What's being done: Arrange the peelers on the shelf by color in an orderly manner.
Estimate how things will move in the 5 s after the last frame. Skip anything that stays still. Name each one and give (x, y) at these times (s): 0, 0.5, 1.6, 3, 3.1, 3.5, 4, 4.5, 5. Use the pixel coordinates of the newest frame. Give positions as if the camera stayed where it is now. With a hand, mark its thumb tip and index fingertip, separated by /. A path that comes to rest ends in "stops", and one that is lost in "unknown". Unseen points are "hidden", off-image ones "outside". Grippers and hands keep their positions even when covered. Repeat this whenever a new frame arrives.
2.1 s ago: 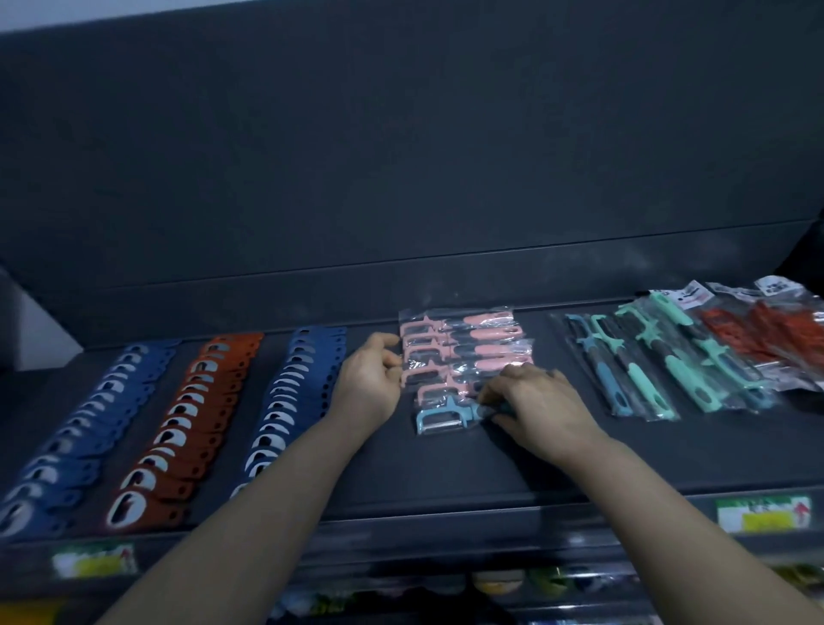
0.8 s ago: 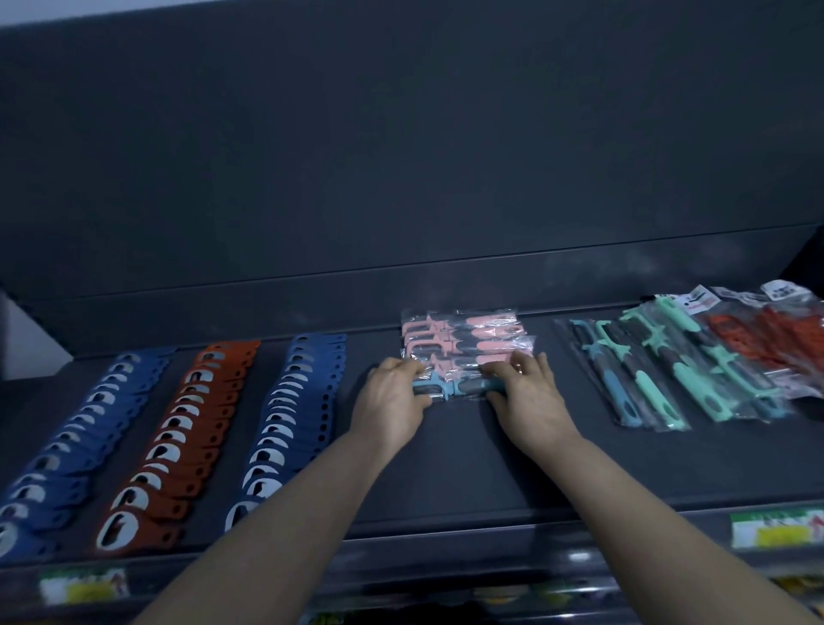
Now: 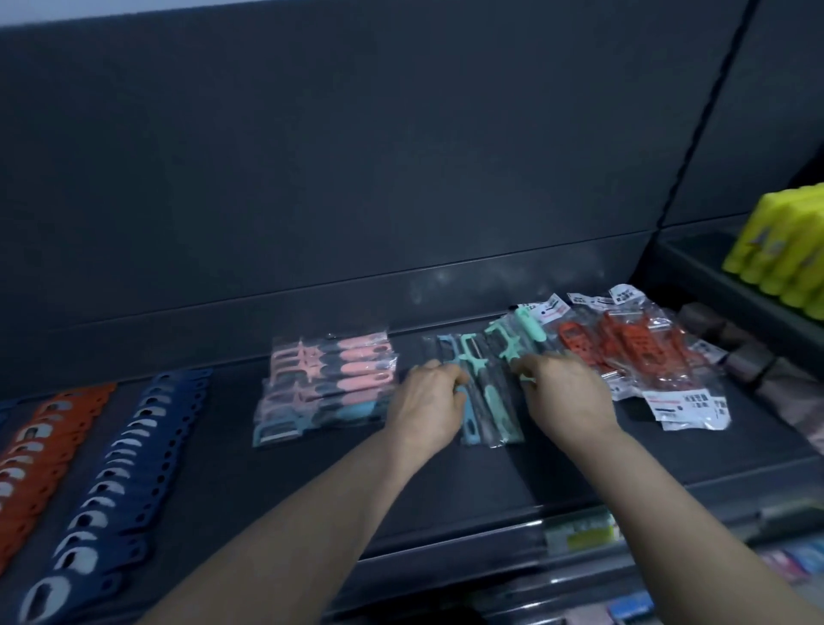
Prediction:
blue peeler in clear bag: (463, 393) (452, 384) (484, 354) (307, 428) (300, 440) (299, 445) (326, 428) stops
blue peeler in clear bag: (574, 385) (574, 385) (566, 361) (316, 437) (310, 456) (315, 458) (318, 455) (342, 440) (321, 447)
left hand: (462, 384)/(465, 374) (469, 405)/(457, 399) (466, 385)/(440, 367) (285, 480)/(265, 407) (273, 491)/(257, 410) (274, 490)/(250, 424) (284, 468)/(276, 405) (324, 422)/(341, 381) (478, 374)/(484, 371)
right hand: (536, 380)/(517, 373) (479, 378)/(473, 364) (554, 365)/(566, 356) (340, 433)/(336, 411) (325, 449)/(317, 425) (330, 460)/(329, 404) (322, 454)/(348, 397) (375, 422)/(384, 377) (579, 364)/(552, 346)

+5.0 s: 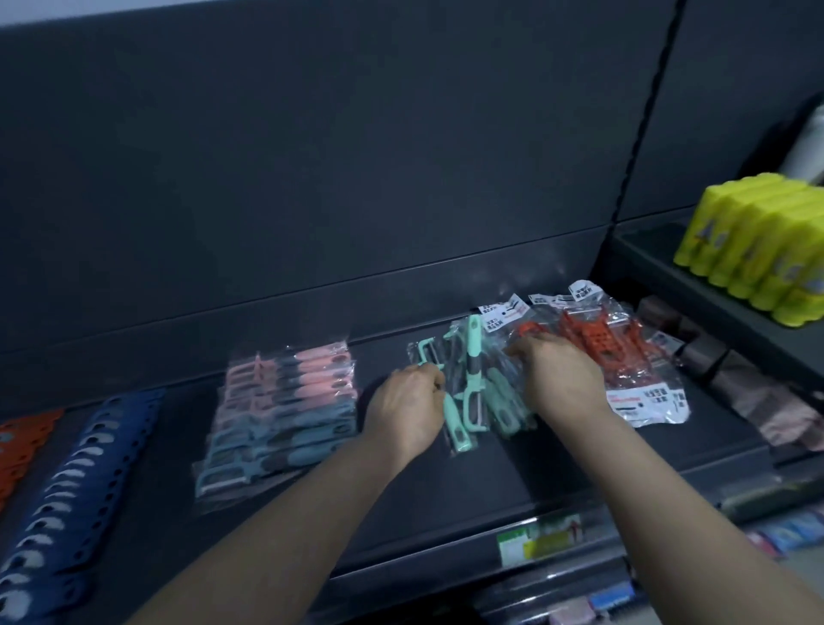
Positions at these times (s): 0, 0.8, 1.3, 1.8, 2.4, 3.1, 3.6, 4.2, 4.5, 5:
blue peeler in clear bag: hidden (483, 338) (463, 344) (452, 358) (397, 372) (282, 488) (274, 487) (279, 473) stops
mint green peeler in clear bag: (505, 393) (511, 382) (515, 413) (515, 413) (486, 399) (344, 388) (284, 471) (249, 521) (263, 517) (273, 492)
left hand: (433, 382)/(441, 377) (461, 373)/(445, 345) (433, 368)/(425, 305) (412, 358)/(406, 337) (364, 398)/(347, 362) (240, 525)/(205, 445) (240, 521)/(202, 445) (218, 547)/(195, 473) (228, 532)/(195, 467) (241, 503)/(214, 446)
right hand: (533, 366)/(507, 349) (503, 345)/(511, 349) (484, 365)/(476, 354) (466, 379)/(472, 379) (474, 398)/(482, 360) (363, 405)/(383, 392) (322, 462)/(319, 452) (277, 508)/(279, 447) (300, 506)/(329, 442) (300, 490)/(313, 431)

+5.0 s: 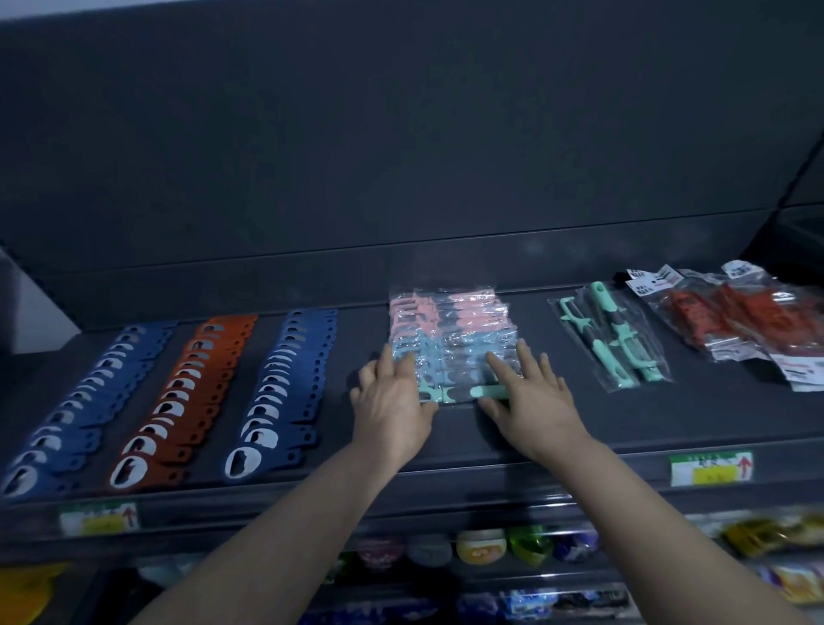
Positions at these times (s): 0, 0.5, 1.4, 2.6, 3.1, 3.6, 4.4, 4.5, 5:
mint green peeler in clear bag: (617, 321) (617, 321) (594, 293) (471, 413) (455, 415) (450, 398) stops
mint green peeler in clear bag: (637, 356) (640, 348) (635, 336) (511, 349) (489, 391) (447, 425) (455, 406) (455, 401) hidden
left hand: (433, 396)/(410, 349) (578, 354)/(585, 347) (600, 308)/(593, 316) (453, 434)/(453, 399) (409, 434)/(391, 390) (411, 449)/(390, 381) (413, 417)/(394, 373) (415, 412)/(394, 370) (519, 369)/(512, 345)
right hand: (483, 394)/(489, 351) (667, 354)/(633, 331) (658, 314)/(643, 283) (541, 372)/(528, 341) (520, 409)/(506, 383) (466, 429)/(443, 397) (498, 412)/(469, 387) (497, 405)/(469, 380) (586, 371)/(588, 350)

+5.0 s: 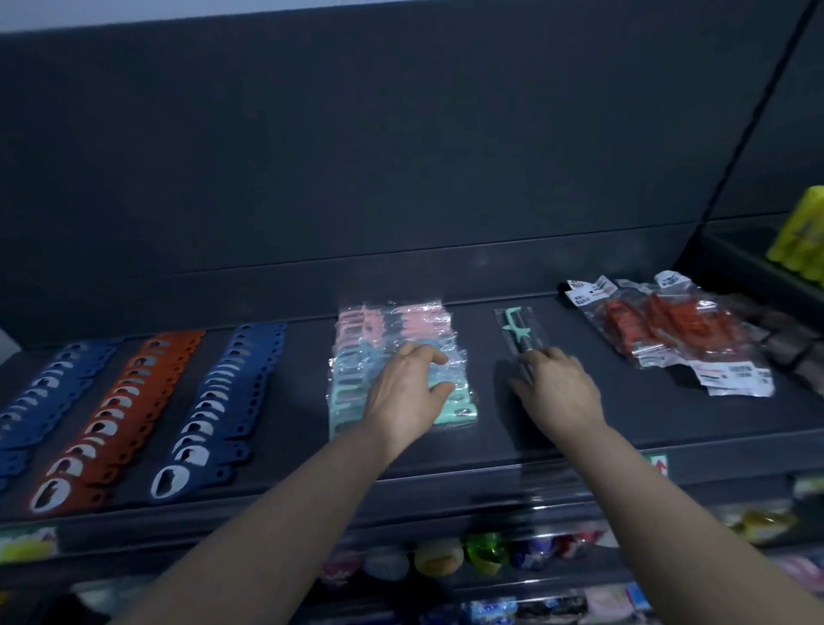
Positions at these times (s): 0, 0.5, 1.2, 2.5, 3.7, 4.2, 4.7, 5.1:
mint green peeler in clear bag: (524, 348) (489, 339) (399, 438) hidden (398, 442) stops
orange peeler in labeled bag: (623, 326) (623, 326) (623, 326) (623, 326) (557, 310) (554, 307) (581, 299) (603, 286)
left hand: (449, 380)/(444, 356) (454, 351)/(439, 290) (349, 452)/(344, 414) (620, 335)/(617, 318) (533, 324)/(536, 327) (520, 312)/(522, 305) (556, 317)/(558, 301) (602, 318)/(597, 321)
right hand: (517, 380)/(522, 360) (539, 354)/(523, 344) (420, 446)/(422, 393) (691, 333)/(681, 312) (643, 347)/(628, 330) (625, 347)/(615, 327) (637, 349)/(623, 326) (646, 352)/(633, 335)

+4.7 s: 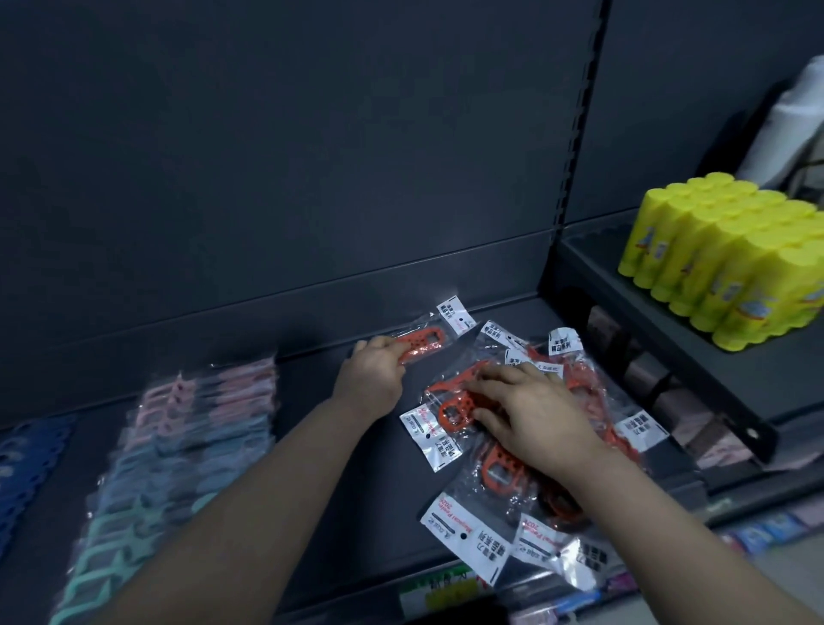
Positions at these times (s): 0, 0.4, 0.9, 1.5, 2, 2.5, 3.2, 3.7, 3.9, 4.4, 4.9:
orange peeler in labeled bag: (460, 379) (468, 361) (430, 358) stops
orange peeler in labeled bag: (458, 411) (458, 411) (458, 411) (444, 375) (440, 370) (441, 365) hidden hidden hidden hidden (436, 372)
orange peeler in labeled bag: (506, 466) (506, 466) (506, 466) (506, 466) (506, 466) (522, 460) (498, 398) (484, 388) (473, 397) (348, 372) (445, 388)
orange peeler in labeled bag: hidden hidden hidden hidden hidden hidden hidden hidden hidden (440, 380) (538, 325)
left hand: (400, 364)/(408, 340) (444, 364)/(435, 372) (397, 351)/(397, 335) (426, 361)/(421, 370) (427, 375)/(413, 353) (426, 378)/(387, 340) (461, 392)/(461, 407) (440, 388)/(436, 385) (425, 409)/(424, 408) (308, 391)/(303, 386) (418, 383)/(406, 368)
right hand: (471, 409)/(462, 376) (480, 412)/(473, 386) (479, 407)/(472, 385) (489, 378)/(505, 375) (475, 357)/(434, 341) (503, 415)/(504, 399) (509, 387)/(521, 349) (510, 372)/(471, 359) (483, 383)/(477, 359) (444, 384)/(453, 347) (540, 343)/(563, 320)

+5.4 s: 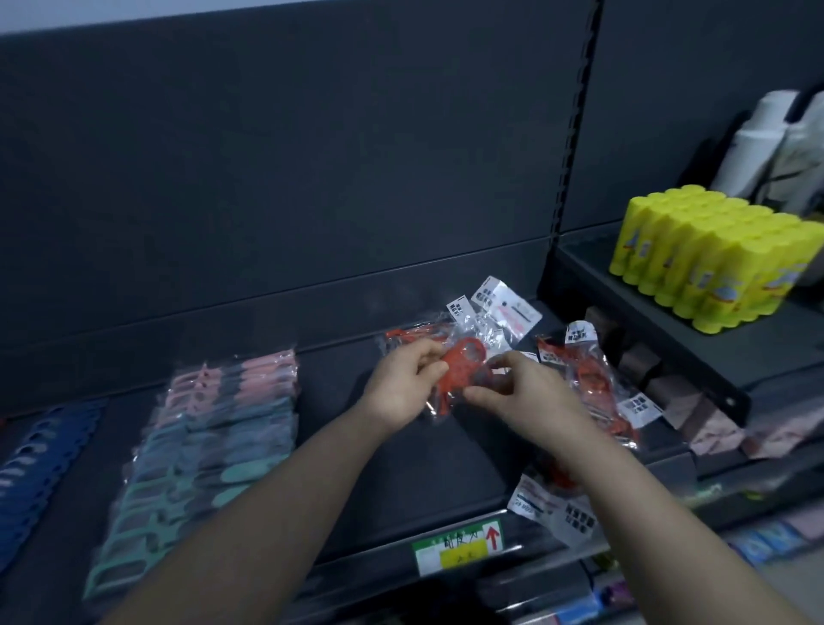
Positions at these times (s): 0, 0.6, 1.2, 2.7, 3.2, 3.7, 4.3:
orange peeler in labeled bag: (460, 366) (455, 380) (476, 382) stops
orange peeler in labeled bag: (560, 470) (545, 470) (522, 438) (560, 426) (483, 378) (509, 400) (506, 389)
orange peeler in labeled bag: hidden hidden hidden hidden (528, 435) (547, 452) (543, 446)
orange peeler in labeled bag: (590, 380) (590, 380) (582, 362) hidden (615, 384) (612, 391) (608, 400)
left hand: (445, 365)/(453, 355) (445, 375)/(437, 365) (527, 415)/(517, 415) (566, 452)/(534, 424) (483, 403)/(460, 382) (531, 417)/(507, 401) (530, 461)/(536, 440)
right hand: (463, 391)/(484, 370) (538, 411)/(527, 395) (574, 390)/(569, 362) (584, 406)/(573, 368) (544, 468)/(524, 396) (560, 425)/(570, 407) (599, 432)/(616, 385)

